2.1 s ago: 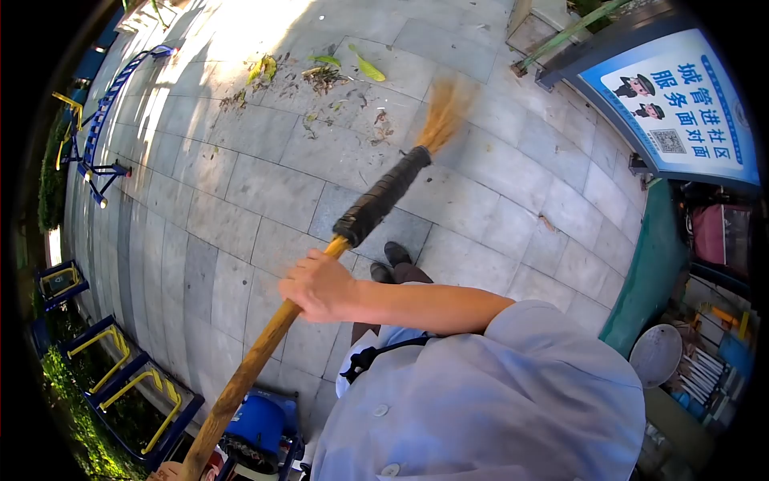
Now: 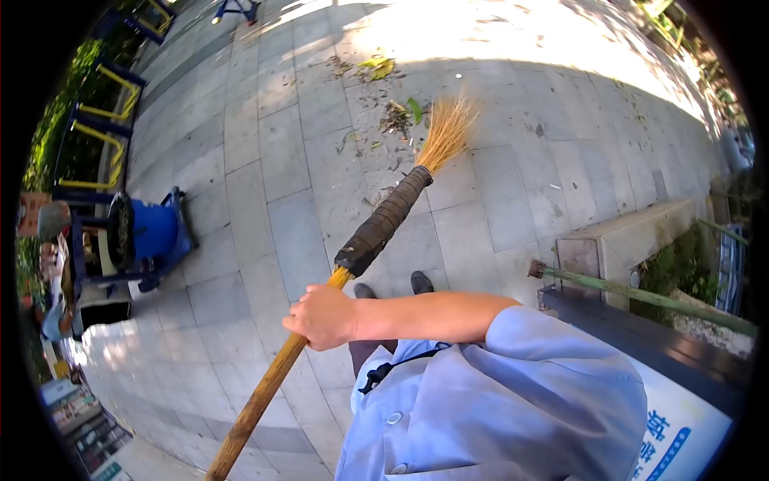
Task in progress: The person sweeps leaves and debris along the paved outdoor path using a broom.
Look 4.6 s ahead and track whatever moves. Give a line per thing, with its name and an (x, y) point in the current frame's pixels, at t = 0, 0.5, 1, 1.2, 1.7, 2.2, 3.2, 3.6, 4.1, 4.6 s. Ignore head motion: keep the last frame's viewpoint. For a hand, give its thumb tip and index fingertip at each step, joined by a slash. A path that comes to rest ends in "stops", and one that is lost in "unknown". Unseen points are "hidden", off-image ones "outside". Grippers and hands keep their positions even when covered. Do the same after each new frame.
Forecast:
straw broom with wooden handle: hidden hidden (457, 363) (511, 300) (524, 284) (430, 276) (277, 143) (321, 83) (395, 45) (301, 36)
pile of leaves and debris: (398, 117) (398, 117) (398, 117) (503, 127) (557, 92) (557, 92) (557, 92) (557, 92) outside outside

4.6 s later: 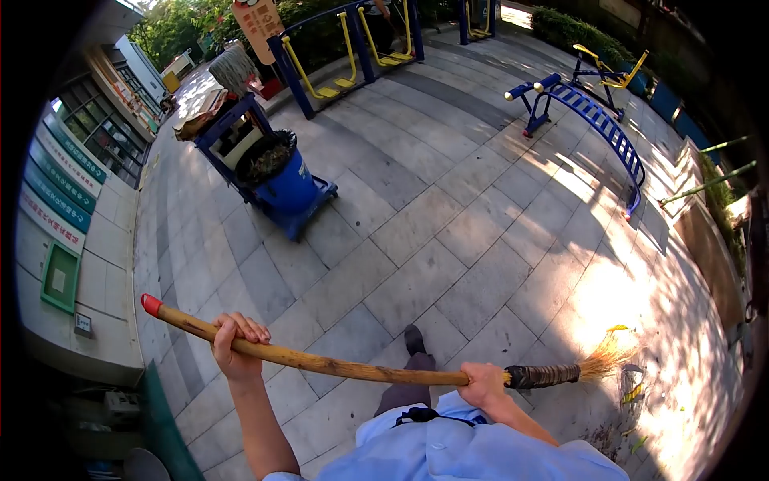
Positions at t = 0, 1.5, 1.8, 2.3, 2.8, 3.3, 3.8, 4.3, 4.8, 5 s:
straw broom with wooden handle: (471, 379) (406, 76) (392, 54) (369, 41) (340, 41) (344, 52) (351, 45) (395, 22) (491, 37) (538, 49)
left hand: (228, 322)/(238, 340) (312, 51)/(314, 56) (302, 37)/(303, 42) (279, 21)/(281, 26) (296, 31)/(297, 35) (326, 14)/(327, 20) (355, 1)/(358, 5) outside outside outside
right hand: (461, 380)/(466, 379) (433, 120)/(435, 117) (408, 92)/(410, 90) (367, 64)/(370, 62) (347, 64)/(347, 62) (347, 80)/(347, 78) (358, 81)/(355, 77) (399, 64)/(396, 65) (495, 86)/(488, 87) (541, 101)/(536, 102)

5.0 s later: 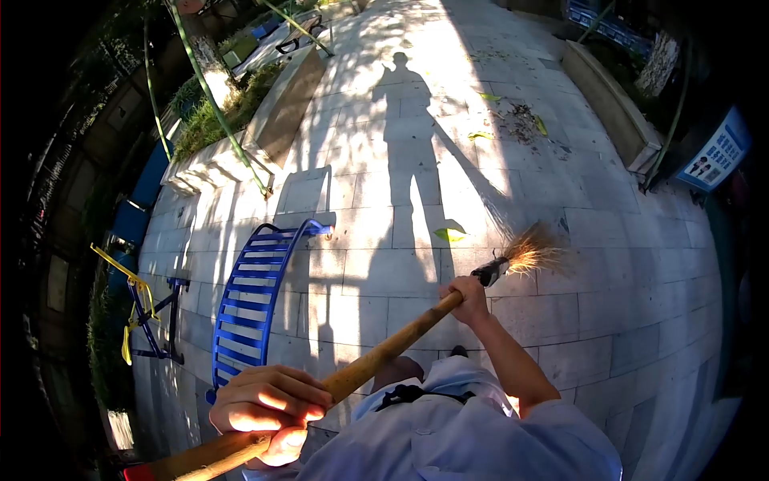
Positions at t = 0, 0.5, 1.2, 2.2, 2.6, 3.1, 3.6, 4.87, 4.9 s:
straw broom with wooden handle: (451, 302) (339, 165) (329, 62) (384, 54) (379, 34) (345, 36) (344, 31) (334, 23) (333, 24)
pile of leaves and debris: (519, 121) (519, 121) (519, 121) (519, 121) (412, 14) (514, 128) stops
left hand: (311, 434)/(292, 423) (216, 105)/(220, 114) (237, 23)/(235, 31) (341, 32)/(340, 31) (331, 21)/(330, 22) (311, 18)/(310, 20) (310, 6)/(308, 9) (282, 8)/(282, 10) (283, 10)/(282, 12)
right hand: (442, 292)/(454, 295) (377, 211)/(387, 212) (325, 87)/(329, 88) (402, 82)/(404, 84) (388, 58)/(391, 57) (361, 62)/(364, 61) (345, 53)/(347, 52) (329, 35)/(330, 34) (329, 35)/(330, 35)

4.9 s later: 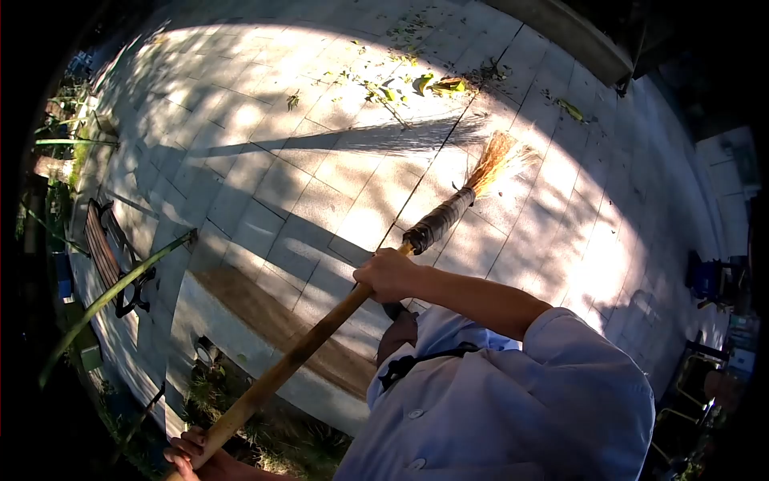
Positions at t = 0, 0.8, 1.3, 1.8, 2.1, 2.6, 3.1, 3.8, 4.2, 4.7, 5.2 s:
straw broom with wooden handle: (387, 267) (423, 109) (544, 204) (613, 243) (607, 207) (605, 210) (648, 212) (618, 175) (595, 162) (643, 146) (629, 108)
pile of leaves and debris: (433, 84) (443, 32) (383, 68) (383, 68) (383, 68) (383, 68) (383, 68) (383, 68) (573, 67) (372, 69) (372, 69)
left hand: (172, 457)/(181, 457) (305, 272)/(333, 277) (340, 287)/(347, 287) (603, 225)/(600, 225) (603, 250)/(600, 254) (625, 403)/(620, 397) (645, 232)/(644, 232) (675, 256)/(672, 256) (678, 303)/(672, 296) (651, 170)/(651, 172) (648, 124)/(648, 124)
right hand: (372, 290)/(369, 285) (392, 162)/(390, 157) (509, 230)/(507, 225) (588, 257)/(591, 257) (580, 224)/(578, 220) (577, 239)/(575, 236) (629, 219)/(629, 218) (586, 188)/(590, 186) (590, 190)/(588, 190) (627, 160)/(624, 158) (614, 119)/(613, 117)

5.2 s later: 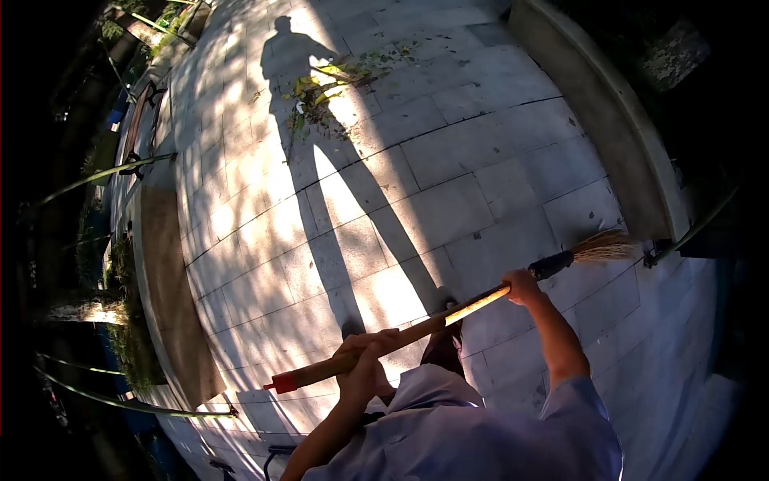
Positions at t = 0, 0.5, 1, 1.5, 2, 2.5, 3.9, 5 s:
straw broom with wooden handle: (500, 292) (430, 258) (360, 261) (398, 158) (311, 131) (337, 87) (223, 239) (159, 183)
left hand: (376, 346)/(376, 346) (324, 422)/(327, 423) (224, 404)/(231, 401) (263, 207)/(263, 206) (176, 286)/(184, 290) (230, 190)/(233, 190) (172, 391)/(177, 387) (107, 251)/(111, 251)
right hand: (506, 288)/(507, 284) (432, 271)/(428, 268) (385, 269)/(382, 264) (439, 175)/(443, 173) (320, 175)/(319, 175) (367, 117)/(365, 117) (267, 248)/(266, 245) (188, 196)/(189, 194)

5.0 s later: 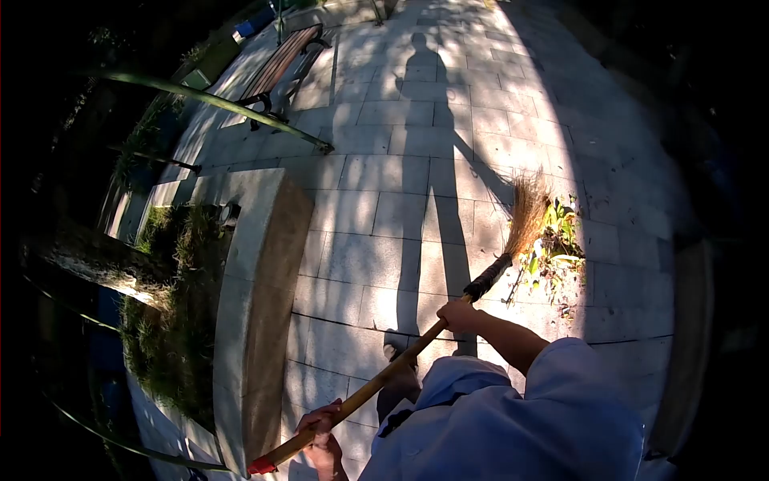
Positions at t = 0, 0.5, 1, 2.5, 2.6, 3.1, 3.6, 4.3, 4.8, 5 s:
straw broom with wooden handle: (452, 315) (414, 185) (429, 134) (511, 31) (516, 37) (543, 48) (576, 46) (601, 72) (612, 65) (625, 75)
left hand: (327, 422)/(326, 415) (206, 270)/(206, 256) (229, 85)/(236, 87) outside outside outside outside (590, 14)/(588, 15) outside (585, 4)/(587, 6)
right hand: (445, 326)/(445, 321) (390, 222)/(390, 218) (395, 158)/(396, 157) (489, 39)/(489, 39) (495, 46)/(494, 47) (526, 62)/(527, 65) (562, 37)/(563, 38) (584, 76)/(584, 78) (599, 63)/(600, 66) (611, 71)/(611, 74)

